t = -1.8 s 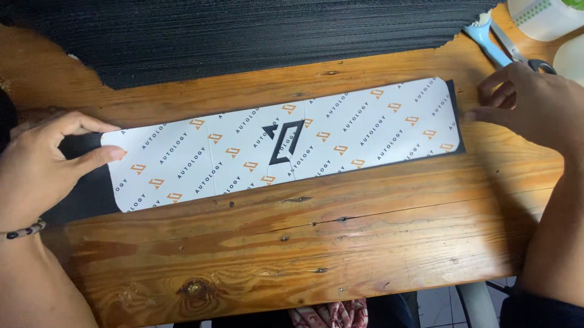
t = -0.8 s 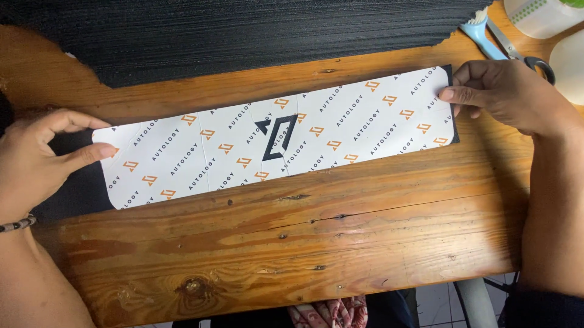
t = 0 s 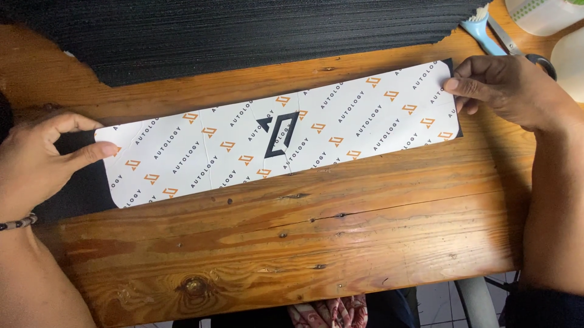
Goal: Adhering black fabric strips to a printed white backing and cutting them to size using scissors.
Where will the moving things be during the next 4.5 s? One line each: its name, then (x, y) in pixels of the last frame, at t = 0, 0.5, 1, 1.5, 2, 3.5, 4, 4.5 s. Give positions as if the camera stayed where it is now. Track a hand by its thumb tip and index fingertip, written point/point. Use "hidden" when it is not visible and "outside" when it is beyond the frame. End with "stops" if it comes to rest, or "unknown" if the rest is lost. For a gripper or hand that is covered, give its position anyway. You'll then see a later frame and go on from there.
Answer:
white printed backing card: (278, 136) (278, 136) (279, 137) (281, 137) (280, 138) (311, 141) (316, 139) (337, 157)
black fabric strip: (82, 190) (81, 189) (85, 190) (84, 190) (84, 191) (127, 198) (134, 198) (159, 203)
left hand: (114, 146)/(101, 133) (114, 145)/(100, 135) (117, 144)/(102, 136) (118, 145)/(102, 138) (116, 143)/(103, 138) (159, 148)/(162, 133) (165, 144)/(168, 131) (195, 150)/(197, 137)

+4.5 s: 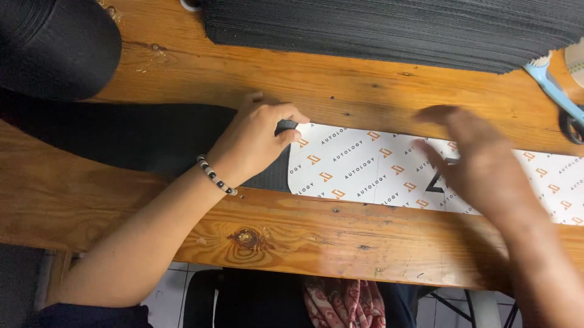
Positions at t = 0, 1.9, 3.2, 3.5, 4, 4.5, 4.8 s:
white printed backing card: (440, 175) (454, 174) (450, 177) (449, 175) (448, 176) (446, 173) (439, 173)
black fabric strip: (266, 175) (263, 162) (273, 197) (273, 196) (274, 198) (275, 194) (268, 194)
black fabric roll: (57, 46) (85, 62) (64, 80) stops
left hand: (300, 136)/(306, 126) (128, 24)/outside (301, 160)/(293, 149) (299, 152)/(295, 146) (301, 153)/(297, 145) (306, 152)/(303, 144) (297, 150)/(297, 146)
right hand: (426, 148)/(428, 120) (329, 179)/(317, 140) (323, 198)/(312, 154) (322, 198)/(313, 159) (324, 198)/(315, 160) (322, 195)/(313, 159) (315, 190)/(308, 157)

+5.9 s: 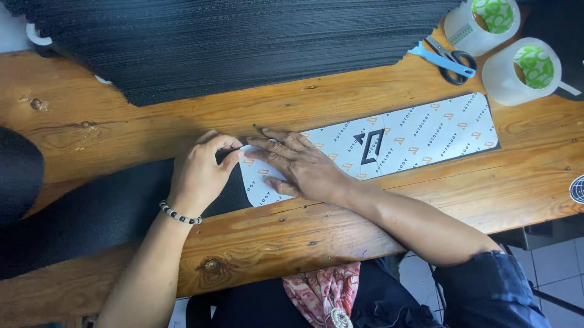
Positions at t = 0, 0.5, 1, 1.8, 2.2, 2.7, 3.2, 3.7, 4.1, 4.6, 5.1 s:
white printed backing card: (370, 148) (371, 146) (372, 138) (373, 139) (373, 138) (373, 139) (378, 134) (380, 133) (381, 134) stops
black fabric strip: (228, 196) (227, 194) (229, 189) (231, 187) (231, 186) (228, 185) (239, 178) stops
clear tape roll with green core: (522, 73) (522, 73) (522, 73) (528, 66) (507, 85) (495, 106) (506, 102) stops
left hand: (239, 152)/(238, 148) (241, 150)/(238, 145) (242, 143)/(240, 139) (244, 142)/(240, 141) (244, 142)/(241, 141) (245, 141)/(244, 140) (254, 132)/(255, 125) (255, 131)/(250, 124) (252, 131)/(254, 124) (256, 133)/(250, 133) (255, 134)/(250, 133)
right hand: (266, 181)/(254, 155) (268, 180)/(257, 149) (278, 165)/(273, 141) (510, 80)/(529, 70) (478, 107)/(502, 94) (461, 126)/(488, 106) (269, 156)/(266, 134) (273, 155)/(266, 131) (273, 156)/(267, 133) (274, 157)/(267, 134) (280, 151)/(278, 131)

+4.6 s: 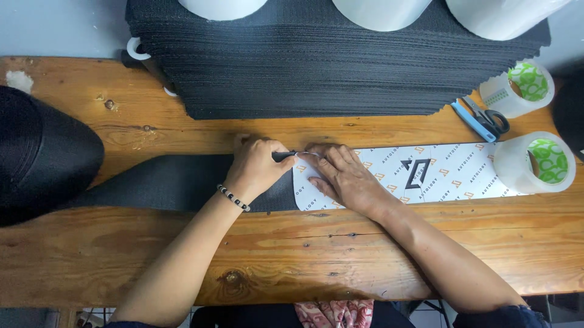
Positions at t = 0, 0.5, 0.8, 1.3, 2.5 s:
black-handled scissors: (485, 118) (485, 118) (485, 118) (481, 114) outside
right hand: (309, 181)/(305, 159) (317, 176)/(316, 158) (439, 140)/(437, 138) (493, 122)/(479, 115) (560, 163)/(560, 161)

